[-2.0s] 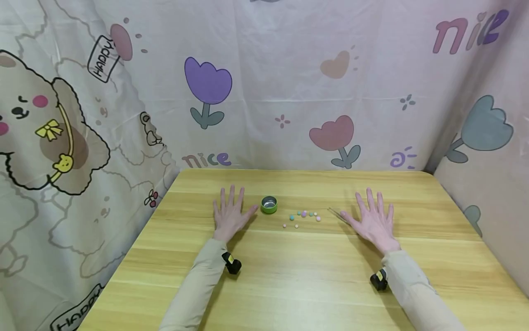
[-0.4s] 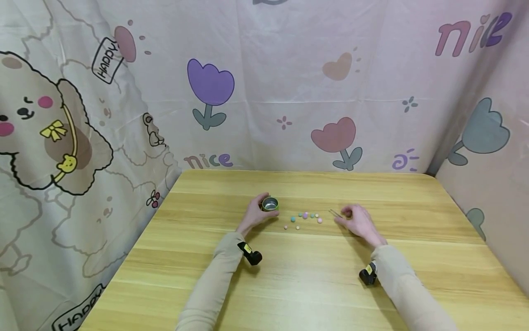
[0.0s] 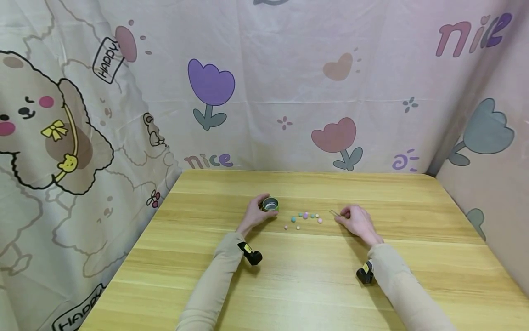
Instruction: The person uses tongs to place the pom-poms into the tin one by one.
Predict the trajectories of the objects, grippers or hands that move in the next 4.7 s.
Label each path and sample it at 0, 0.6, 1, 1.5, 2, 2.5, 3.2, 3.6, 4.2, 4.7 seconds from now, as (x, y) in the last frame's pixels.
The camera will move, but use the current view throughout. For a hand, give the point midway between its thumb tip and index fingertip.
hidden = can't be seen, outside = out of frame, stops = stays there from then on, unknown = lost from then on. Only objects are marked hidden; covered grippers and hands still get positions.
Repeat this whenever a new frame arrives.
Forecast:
small green metal tin: (270, 205) (269, 211) (269, 217) stops
thin metal tongs: (338, 215) (338, 215) (337, 214) (333, 218) (330, 221) (330, 221) (329, 221) (329, 221) (324, 218) (314, 217)
larger pink pom-pom: (320, 221) (320, 221) (320, 221) (320, 221) (320, 221) (320, 221) (320, 221) (320, 221) (314, 217) (304, 216)
left hand: (268, 205) (267, 212) (269, 218) stops
right hand: (335, 218) (336, 219) (337, 219) (332, 222) (328, 225) (327, 225) (327, 226) (327, 225) (321, 223) (311, 222)

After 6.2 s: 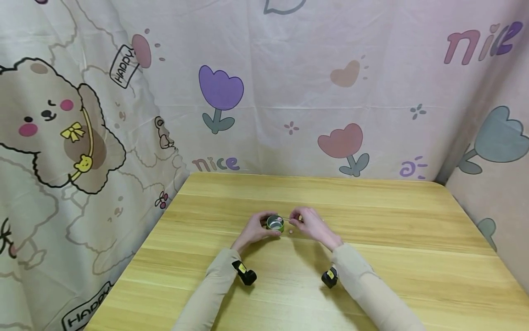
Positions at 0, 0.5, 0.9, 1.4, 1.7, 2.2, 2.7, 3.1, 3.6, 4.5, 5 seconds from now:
thin metal tongs: (290, 220) (288, 219) (292, 219) (308, 222) (314, 227) (315, 230) (314, 230) (314, 230) (314, 231) (312, 228) (306, 223)
small pale pink pom-pom: (303, 232) (303, 232) (303, 232) (303, 232) (303, 232) (303, 232) (303, 232) (302, 231) (303, 232) (301, 229) (295, 224)
right hand: (285, 224) (283, 223) (288, 223) (303, 227) (311, 232) (312, 235) (311, 235) (310, 235) (310, 235) (309, 233) (302, 228)

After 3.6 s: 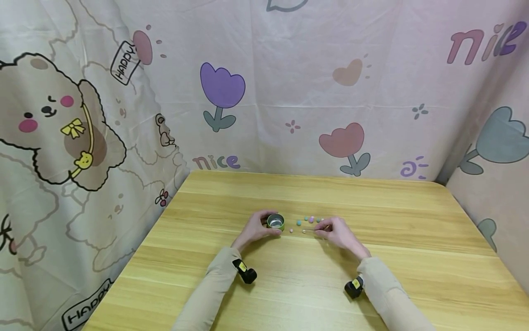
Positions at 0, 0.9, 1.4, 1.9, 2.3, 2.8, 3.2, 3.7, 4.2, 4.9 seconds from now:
thin metal tongs: (315, 230) (313, 227) (307, 222) (300, 220) (297, 219) (294, 218) (292, 218) (292, 218) (299, 221) (303, 227)
small pale pink pom-pom: (303, 231) (301, 228) (296, 223) (288, 220) (285, 219) (282, 219) (280, 219) hidden hidden hidden
right hand: (311, 235) (309, 232) (303, 227) (296, 225) (292, 223) (289, 222) (286, 221) (286, 221) (295, 225) (299, 232)

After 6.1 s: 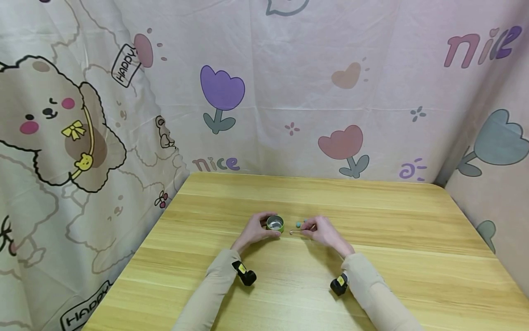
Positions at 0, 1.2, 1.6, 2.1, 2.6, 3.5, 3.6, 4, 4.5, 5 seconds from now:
thin metal tongs: (302, 230) (301, 227) (299, 225) (295, 222) (292, 221) (293, 220) (297, 219) (314, 219) (333, 220) (335, 222)
small pink pom-pom: (291, 233) (290, 229) (287, 226) (283, 222) (280, 221) hidden hidden hidden hidden hidden
right hand: (297, 235) (296, 232) (294, 229) (291, 226) (287, 224) (288, 224) (292, 224) (309, 224) (331, 224) (333, 225)

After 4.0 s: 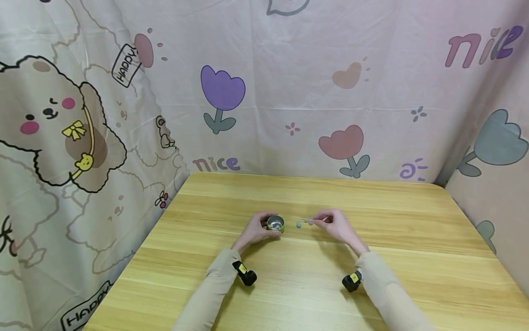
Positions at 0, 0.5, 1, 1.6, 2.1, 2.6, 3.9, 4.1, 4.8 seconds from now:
thin metal tongs: (315, 219) (334, 220) (335, 222) (334, 222) (333, 223) (333, 223) (333, 222) (330, 222) (323, 221)
small whitish pom-pom: hidden (322, 222) (322, 222) (322, 222) (322, 222) (322, 222) (321, 221) (319, 221) (311, 220)
right hand: (310, 224) (332, 224) (333, 225) (332, 225) (331, 226) (331, 226) (330, 225) (328, 225) (320, 225)

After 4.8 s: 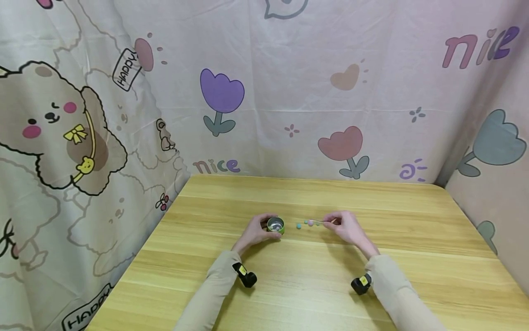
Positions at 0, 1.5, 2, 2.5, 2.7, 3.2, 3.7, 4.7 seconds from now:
thin metal tongs: (322, 222) (293, 222) (291, 221) (297, 220) (311, 221) (329, 222) stops
small whitish pom-pom: (311, 222) (281, 223) (279, 222) hidden hidden hidden hidden hidden
right hand: (320, 226) (289, 226) (286, 225) (294, 224) (307, 225) (325, 225) stops

